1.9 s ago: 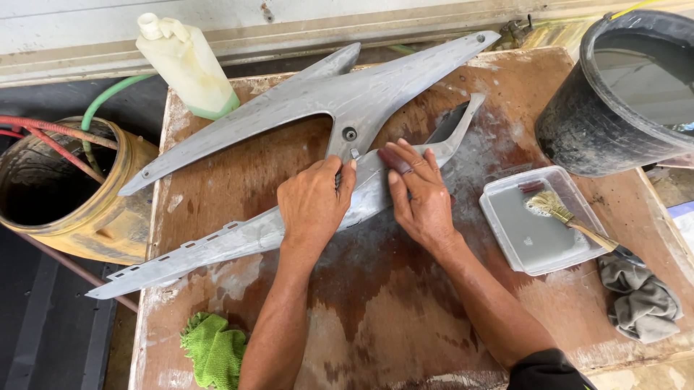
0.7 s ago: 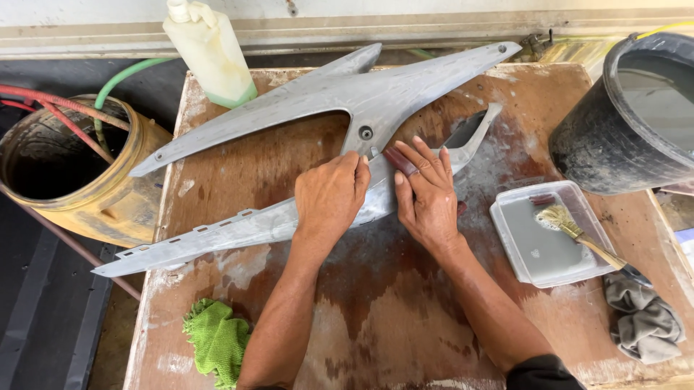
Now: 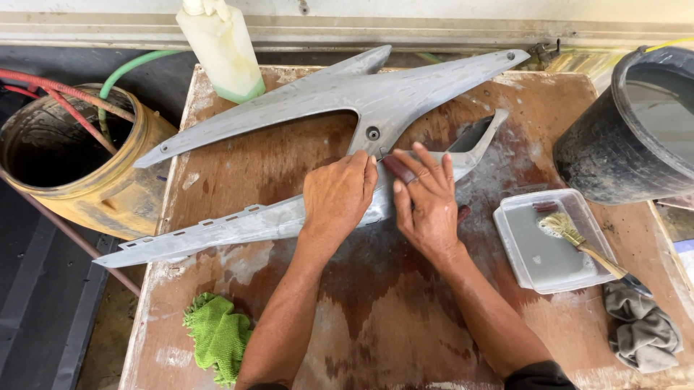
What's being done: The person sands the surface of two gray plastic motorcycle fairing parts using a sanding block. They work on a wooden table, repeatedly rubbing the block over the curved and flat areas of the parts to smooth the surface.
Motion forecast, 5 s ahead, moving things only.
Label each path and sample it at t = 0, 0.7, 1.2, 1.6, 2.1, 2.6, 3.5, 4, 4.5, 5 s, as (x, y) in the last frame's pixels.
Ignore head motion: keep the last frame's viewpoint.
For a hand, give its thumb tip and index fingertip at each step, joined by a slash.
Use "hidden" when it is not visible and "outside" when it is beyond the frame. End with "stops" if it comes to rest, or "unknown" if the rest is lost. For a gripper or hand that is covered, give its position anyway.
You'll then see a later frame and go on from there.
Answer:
long narrow gray fairing panel: (296, 216) (296, 216) (294, 216) (294, 216) (301, 210) (362, 229) (365, 238) (365, 238) (365, 238) (366, 229)
maroon sanding block: (398, 167) (417, 159) (421, 159) (435, 153) (457, 155) (477, 184) (542, 229) (534, 248) (541, 235) (456, 228)
left hand: (369, 160)/(359, 180) (369, 160)/(357, 180) (370, 161)/(357, 181) (378, 163)/(360, 181) (386, 157)/(374, 152) (409, 204)/(401, 202) (511, 291)/(518, 272) (505, 244)/(500, 244) (517, 250)/(515, 244) (419, 248)/(403, 240)
right hand: (396, 180)/(388, 162) (414, 171)/(405, 150) (415, 172)/(407, 153) (430, 167)/(423, 147) (450, 164)/(439, 160) (472, 195)/(461, 195) (536, 241)/(548, 255) (533, 258)/(537, 256) (541, 243)/(537, 239) (448, 245)/(446, 218)

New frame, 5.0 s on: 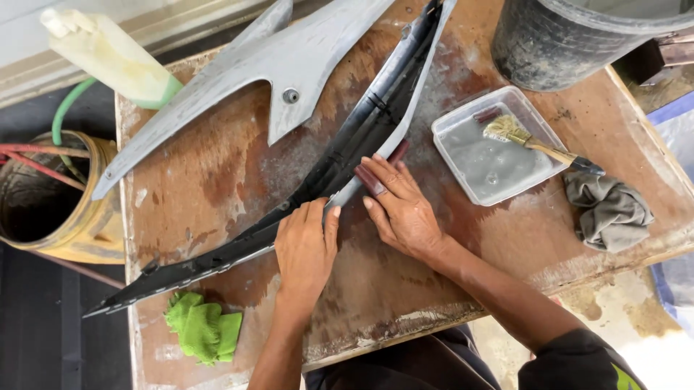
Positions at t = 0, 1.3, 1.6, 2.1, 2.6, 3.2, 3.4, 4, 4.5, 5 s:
long narrow gray fairing panel: (298, 203) (269, 175) (270, 176) (259, 183) (258, 181) (255, 183) (268, 181) (267, 178) (256, 185) (239, 190)
maroon sanding block: (370, 179) (380, 116) (371, 118) (383, 123) (376, 126) (385, 116) (375, 125) (361, 118) (319, 149) (312, 145)
left hand: (338, 208)/(327, 204) (267, 124)/(255, 159) (264, 124)/(254, 163) (240, 142)/(224, 177) (237, 137)/(222, 176) (242, 134)/(234, 172) (249, 123)/(244, 167) (250, 125)/(249, 147) (247, 124)/(243, 139) (240, 122)/(244, 137)
right hand: (366, 198)/(358, 172) (376, 128)/(372, 110) (367, 130)/(361, 111) (377, 134)/(374, 116) (374, 137)/(367, 123) (380, 129)/(376, 110) (369, 139)/(365, 116) (354, 133)/(351, 110) (316, 164)/(309, 143) (308, 158)/(300, 136)

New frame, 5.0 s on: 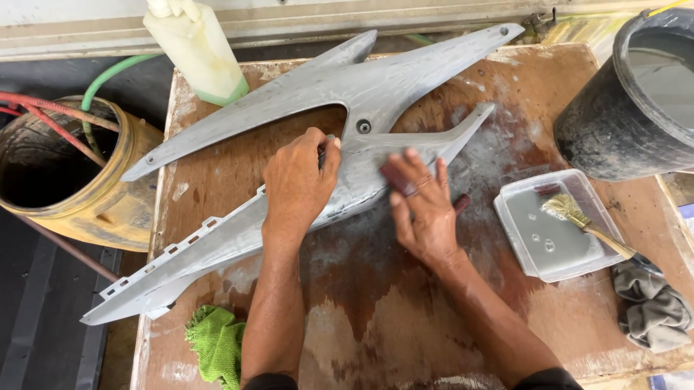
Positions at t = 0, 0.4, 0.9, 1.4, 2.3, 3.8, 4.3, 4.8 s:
long narrow gray fairing panel: (298, 206) (295, 206) (294, 205) (288, 207) (292, 207) (328, 184) (320, 180) (323, 181)
maroon sanding block: (398, 178) (400, 172) (411, 159) (382, 174) (390, 155) (431, 153) (439, 148) (412, 163)
left hand: (332, 139)/(327, 153) (325, 144)/(326, 153) (327, 146)/(326, 155) (330, 148)/(327, 157) (329, 146)/(327, 157) (336, 140)/(338, 145) (360, 163)/(333, 133) (368, 193)/(332, 130)
right hand: (392, 190)/(385, 165) (393, 186)/(386, 162) (406, 174)/(400, 151) (377, 191)/(370, 166) (384, 172)/(377, 147) (425, 165)/(422, 145) (433, 162)/(429, 143) (404, 178)/(399, 153)

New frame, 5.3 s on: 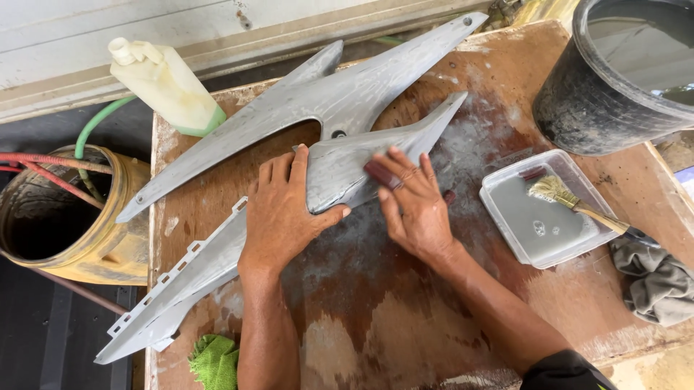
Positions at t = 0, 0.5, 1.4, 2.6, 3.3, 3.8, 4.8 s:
long narrow gray fairing panel: (298, 199) (296, 202) (278, 218) (260, 233) stops
maroon sanding block: (382, 173) (401, 155) (385, 160) (348, 183) (355, 157) (363, 178) (380, 166)
right hand: (381, 187)/(370, 164) (398, 170)/(391, 150) (380, 177)/(374, 153) (348, 201)/(333, 177) (354, 175)/(342, 153) (356, 195)/(347, 168) (378, 182)/(371, 158)

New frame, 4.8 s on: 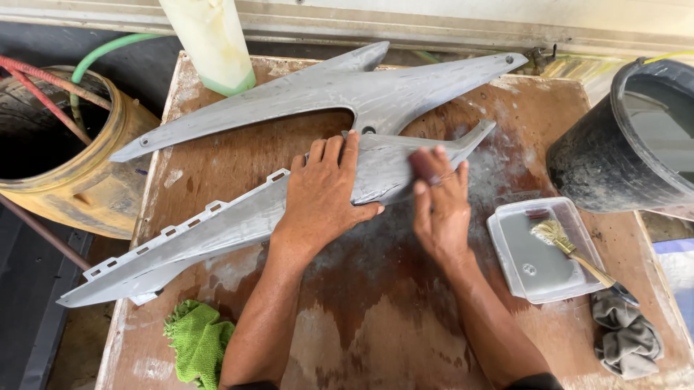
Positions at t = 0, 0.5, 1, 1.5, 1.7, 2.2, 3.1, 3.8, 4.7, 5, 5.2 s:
long narrow gray fairing panel: (287, 203) (315, 191) (328, 183) (331, 183) (331, 183) (333, 182) (337, 185) (341, 184) (324, 189) stops
maroon sanding block: (424, 166) (459, 151) (450, 161) (421, 179) (454, 158) (421, 171) (450, 155) (451, 155) (445, 156) (417, 170) (419, 167)
left hand: (376, 210)/(351, 134) (378, 207)/(352, 134) (378, 205)/(354, 135) (380, 206)/(356, 135) (381, 207)/(357, 135) (381, 206)/(359, 136) (387, 208)/(386, 146) (402, 198)/(384, 145) (380, 224)/(347, 140) (375, 227)/(351, 140) (375, 226)/(356, 141)
right hand: (419, 180)/(417, 156) (451, 165)/(450, 141) (443, 174)/(444, 149) (413, 192)/(410, 166) (446, 172)/(446, 148) (413, 186)/(411, 162) (442, 170)/(439, 152) (443, 169)/(437, 160) (436, 174)/(431, 170) (411, 185)/(405, 168) (413, 184)/(406, 174)

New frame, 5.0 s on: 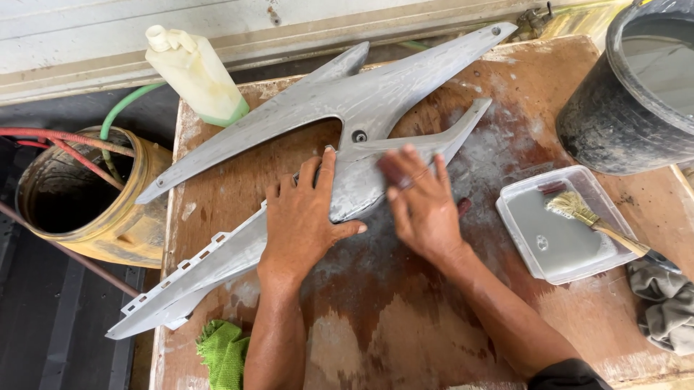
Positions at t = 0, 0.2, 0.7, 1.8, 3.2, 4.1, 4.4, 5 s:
long narrow gray fairing panel: (309, 204) (308, 205) (310, 203) (304, 205) (283, 229) (285, 225) (281, 224) (279, 224)
maroon sanding block: (394, 170) (396, 166) (390, 178) (426, 154) (427, 165) (423, 171) (423, 170) (441, 164)
left hand: (366, 232)/(326, 151) (365, 231)/(330, 152) (358, 231)/(317, 155) (334, 231)/(321, 167) (352, 220)/(352, 188) (355, 213)/(354, 183) (353, 210)/(350, 179) (350, 208)/(347, 178)
right hand: (389, 186)/(383, 170) (391, 185)/(385, 175) (387, 196)/(379, 175) (422, 171)/(416, 150) (421, 177)/(420, 168) (416, 186)/(414, 180) (418, 186)/(417, 174) (434, 176)/(433, 173)

